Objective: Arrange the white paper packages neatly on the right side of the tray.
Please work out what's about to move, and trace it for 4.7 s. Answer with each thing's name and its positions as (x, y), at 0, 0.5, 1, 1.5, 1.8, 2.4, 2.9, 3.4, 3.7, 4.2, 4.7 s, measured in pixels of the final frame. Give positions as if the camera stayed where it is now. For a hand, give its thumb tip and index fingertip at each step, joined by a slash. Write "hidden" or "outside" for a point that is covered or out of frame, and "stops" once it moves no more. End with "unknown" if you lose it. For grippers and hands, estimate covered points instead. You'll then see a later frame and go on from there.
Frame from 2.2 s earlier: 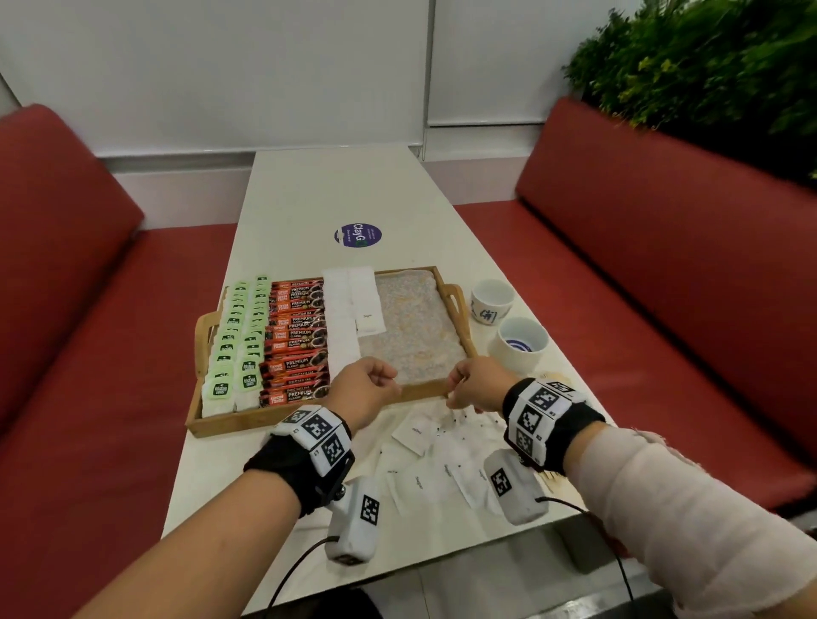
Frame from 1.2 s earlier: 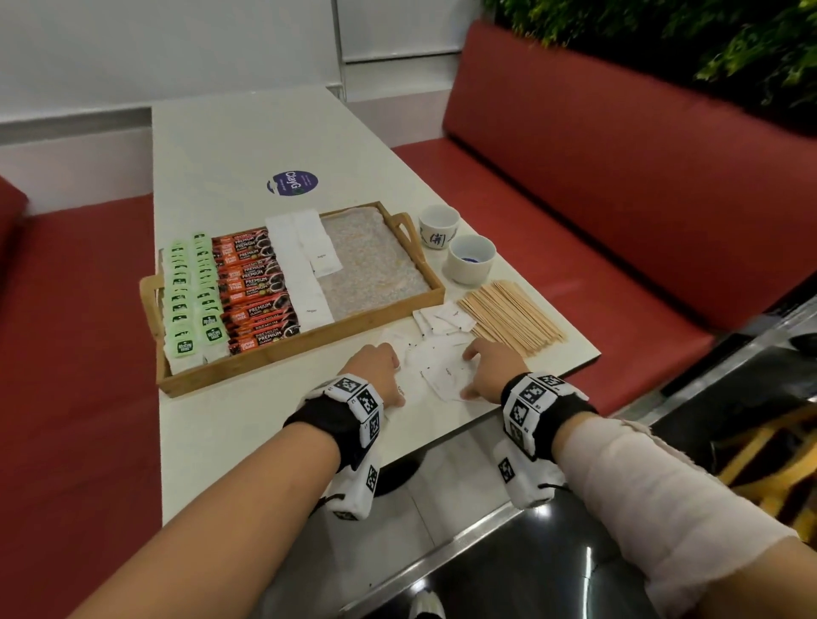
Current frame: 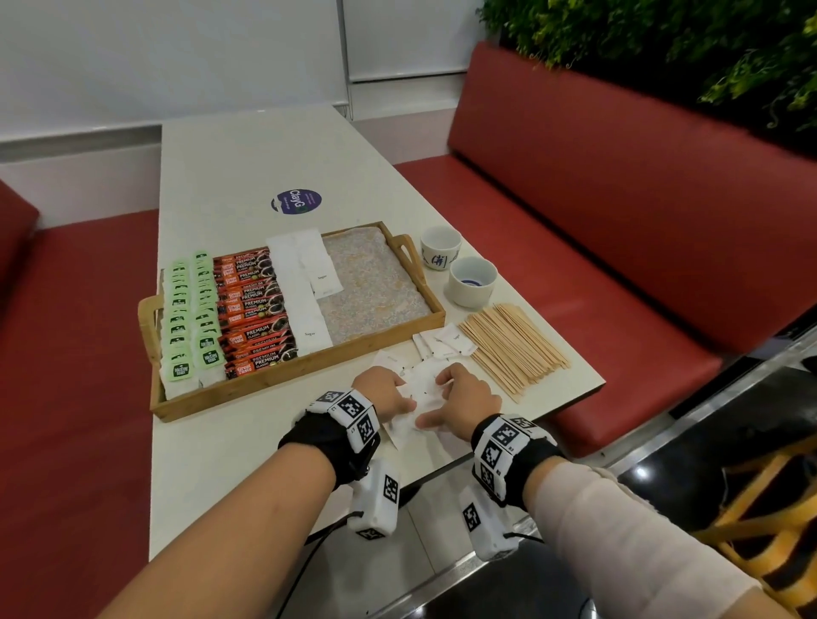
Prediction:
bunch of white sugar packets: (423, 387) (400, 379) (368, 344) (358, 326) (349, 317) (278, 277) (264, 270) (272, 272) (283, 270) (271, 273) (267, 275)
white sugar packet: hidden hidden hidden hidden hidden (333, 268) (323, 281) (322, 283) (322, 283) hidden hidden
white sugar packet: hidden hidden hidden hidden hidden hidden hidden hidden hidden (327, 269) (327, 291)
left hand: (415, 402)/(402, 387) (396, 390)/(401, 374) (361, 353)/(363, 335) (353, 330)/(352, 314) (349, 321)/(341, 304) (277, 271)/(271, 263) (266, 265)/(261, 256) (277, 266)/(266, 262) (295, 267)/(283, 259) (273, 271)/(264, 262) (272, 270)/(261, 263)
right hand: (414, 421)/(438, 385) (406, 378)/(423, 352) (394, 322)/(393, 330) (380, 294)/(374, 295) (361, 296)/(362, 289) (353, 271)/(353, 271) (338, 283)/(340, 280) (316, 256)/(326, 265) (298, 255)/(307, 261) (339, 254)/(341, 257) (335, 280)/(339, 277)

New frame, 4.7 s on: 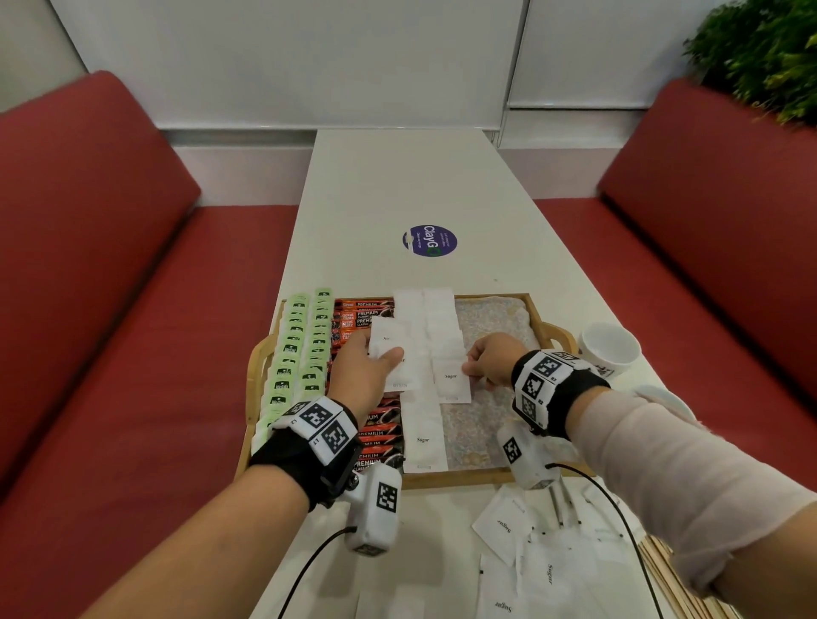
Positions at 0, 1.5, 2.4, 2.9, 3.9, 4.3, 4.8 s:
bunch of white sugar packets: (392, 351) (394, 336) (429, 353) (461, 394) (456, 403) stops
left hand: (398, 347)/(387, 331) (382, 337)/(392, 326) (422, 357)/(419, 347) (411, 365)/(413, 349) (414, 372)/(418, 356) (486, 425)/(486, 414) (552, 507)/(571, 511)
right hand: (464, 367)/(471, 369) (471, 381)/(478, 386) (444, 353)/(448, 360) (478, 393)/(490, 403) (461, 422)/(459, 420) (563, 436)/(552, 435) (654, 538)/(605, 498)

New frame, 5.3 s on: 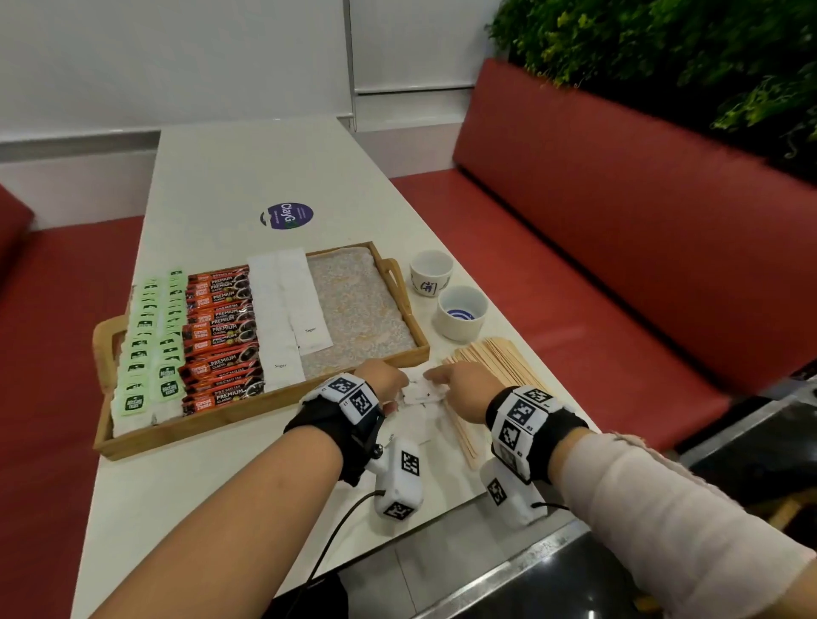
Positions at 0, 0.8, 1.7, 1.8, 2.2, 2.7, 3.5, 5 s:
bunch of white sugar packets: (419, 388) (430, 397) (408, 364) (402, 359) (380, 348) (318, 336) (240, 317) (243, 318)
left hand: (404, 384)/(401, 383) (424, 376)/(395, 392) (403, 354)/(390, 353) (399, 351)/(389, 350) (371, 338)/(367, 338) (318, 330)/(320, 314) (246, 301)/(247, 294) (251, 310)/(249, 303)
right hand: (460, 391)/(424, 373) (462, 419)/(429, 376) (452, 404)/(457, 353) (437, 370)/(448, 343) (387, 345)/(387, 344) (321, 318)/(329, 317) (322, 334)/(326, 330) (328, 318)/(335, 320)

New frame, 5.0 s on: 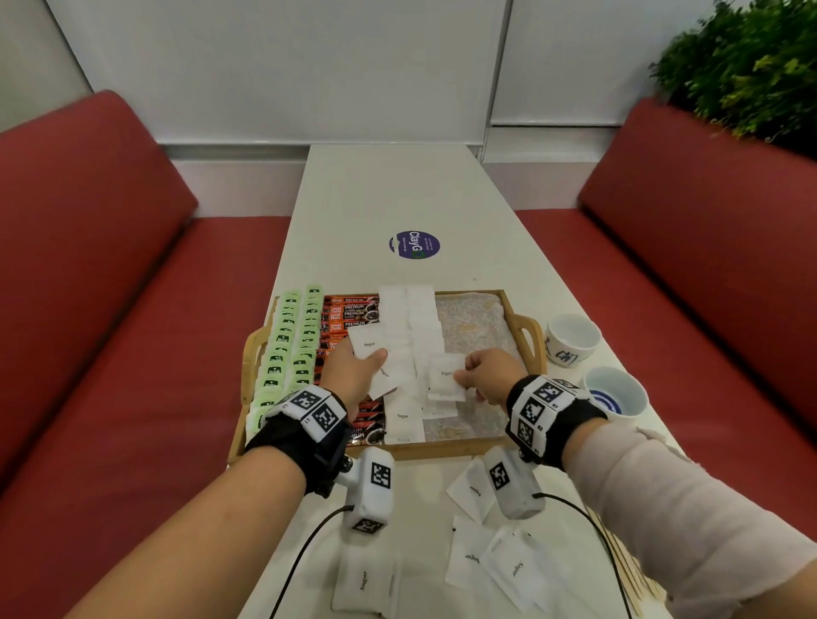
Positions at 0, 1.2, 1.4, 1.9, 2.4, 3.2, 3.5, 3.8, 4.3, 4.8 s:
bunch of white sugar packets: (374, 356) (390, 349) (375, 343) (370, 346) (392, 367) (442, 418) stops
white sugar packet: hidden hidden (427, 355) (440, 411) (439, 414) hidden hidden hidden hidden hidden
left hand: (384, 351)/(382, 341) (394, 359)/(397, 331) (371, 344)/(382, 332) (360, 344)/(370, 332) (387, 370)/(384, 368) (409, 396)/(410, 380) (409, 396)/(409, 381) (428, 409)/(429, 400) (466, 493)/(458, 481) (480, 555)/(446, 499)
right hand: (457, 374)/(467, 380) (421, 365)/(427, 374) (438, 361)/(442, 363) (454, 399)/(455, 402) (442, 384)/(450, 383) (447, 409)/(458, 406) (441, 408)/(456, 403) (468, 403)/(479, 399) (506, 520)/(522, 497) (514, 580)/(531, 526)

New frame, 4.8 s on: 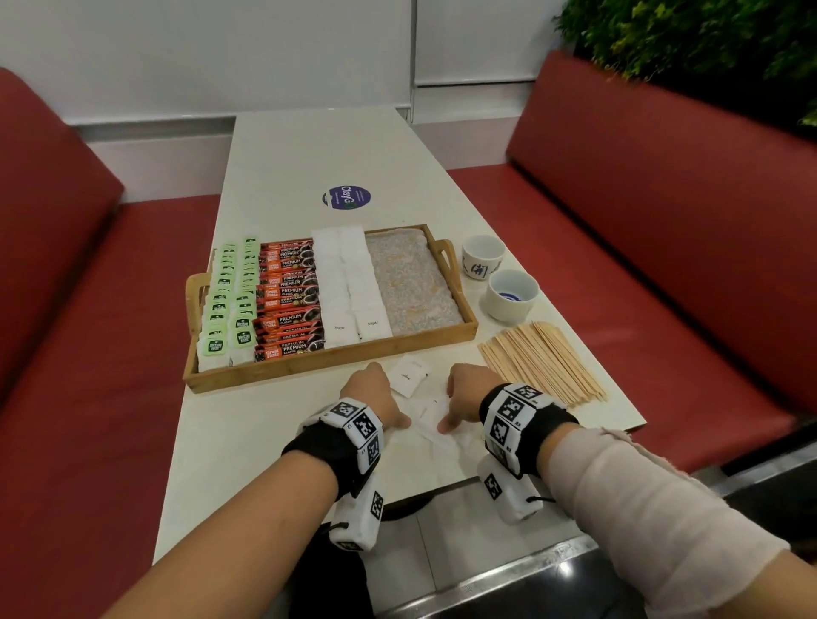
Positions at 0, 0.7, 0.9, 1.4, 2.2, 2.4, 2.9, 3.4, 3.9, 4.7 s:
bunch of white sugar packets: (429, 415) (414, 372) (392, 372) (291, 373) (304, 378) (304, 379) (314, 381) (336, 374) (338, 376) (351, 355)
white sugar packet: (317, 450) (317, 450) (317, 450) (317, 450) (355, 439) (358, 439) (367, 359) hidden hidden hidden
white sugar packet: (407, 375) (407, 375) (407, 375) (407, 375) (407, 375) (407, 375) (407, 375) (407, 375) (399, 377) (383, 308)
left hand: (410, 419)/(382, 386) (391, 355)/(400, 362) (386, 338)/(399, 350) (288, 359)/(287, 349) (300, 367)/(291, 351) (302, 367)/(302, 356) (313, 368)/(319, 354) (334, 360)/(343, 351) (337, 363)/(345, 353) (355, 339)/(365, 320)
right hand: (437, 430)/(452, 395) (419, 371)/(440, 356) (382, 373)/(410, 352) (321, 440)/(331, 410) (360, 437)/(357, 412) (358, 426)/(358, 413) (375, 343)/(382, 352) (373, 336)/(370, 347) (410, 384)/(414, 353) (393, 324)/(386, 312)

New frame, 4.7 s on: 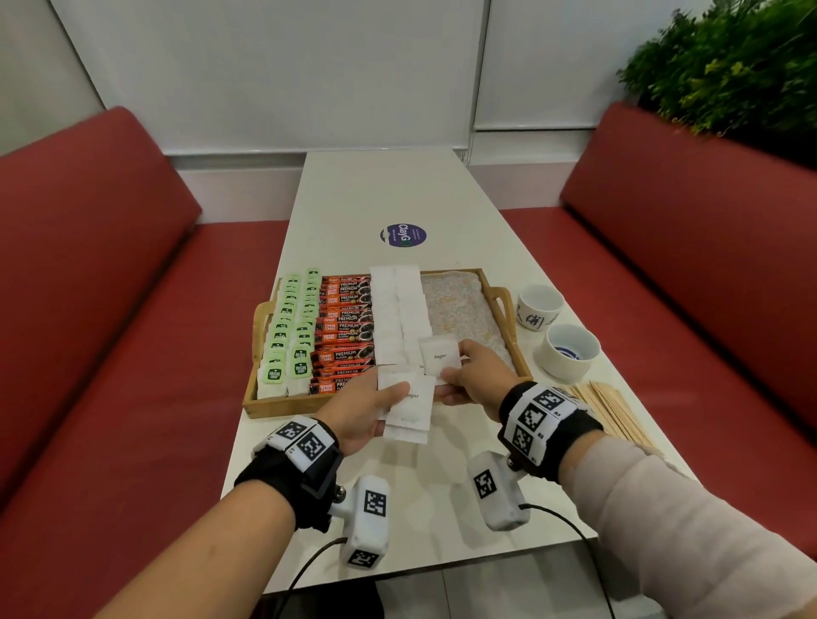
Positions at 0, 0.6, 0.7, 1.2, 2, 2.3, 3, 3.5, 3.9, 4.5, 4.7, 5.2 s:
bunch of white sugar packets: (406, 402) (384, 330) (373, 314) (346, 289) (350, 283) (356, 284) (350, 290) (360, 290) (370, 294) (361, 291) (365, 296) (343, 291)
white sugar packet: (439, 356) (407, 289) (405, 273) (384, 269) hidden hidden (381, 276) (381, 276) hidden hidden hidden hidden
white sugar packet: hidden hidden hidden hidden hidden (374, 268) (410, 281) (406, 276) hidden hidden hidden hidden
white sugar packet: hidden hidden hidden hidden hidden hidden hidden hidden hidden (379, 284) (385, 290) (397, 293)
left hand: (410, 385)/(422, 367) (385, 316)/(393, 302) (373, 301)/(379, 290) (341, 275)/(340, 272) (351, 273)/(351, 269) (352, 272)/(359, 264) (345, 277)/(347, 274) (353, 286)/(357, 277) (374, 289)/(370, 275) (368, 292)/(359, 276) (374, 298)/(363, 278) (346, 288)/(332, 273)
right hand: (447, 373)/(441, 359) (421, 313)/(419, 310) (422, 300)/(418, 297) (401, 282)/(405, 281) (364, 273)/(373, 286) (385, 272)/(388, 276) (422, 280)/(425, 283) (414, 272)/(423, 280) (376, 275)/(382, 266) (389, 286)/(390, 272) (386, 278)/(388, 282) (413, 293)/(408, 294)

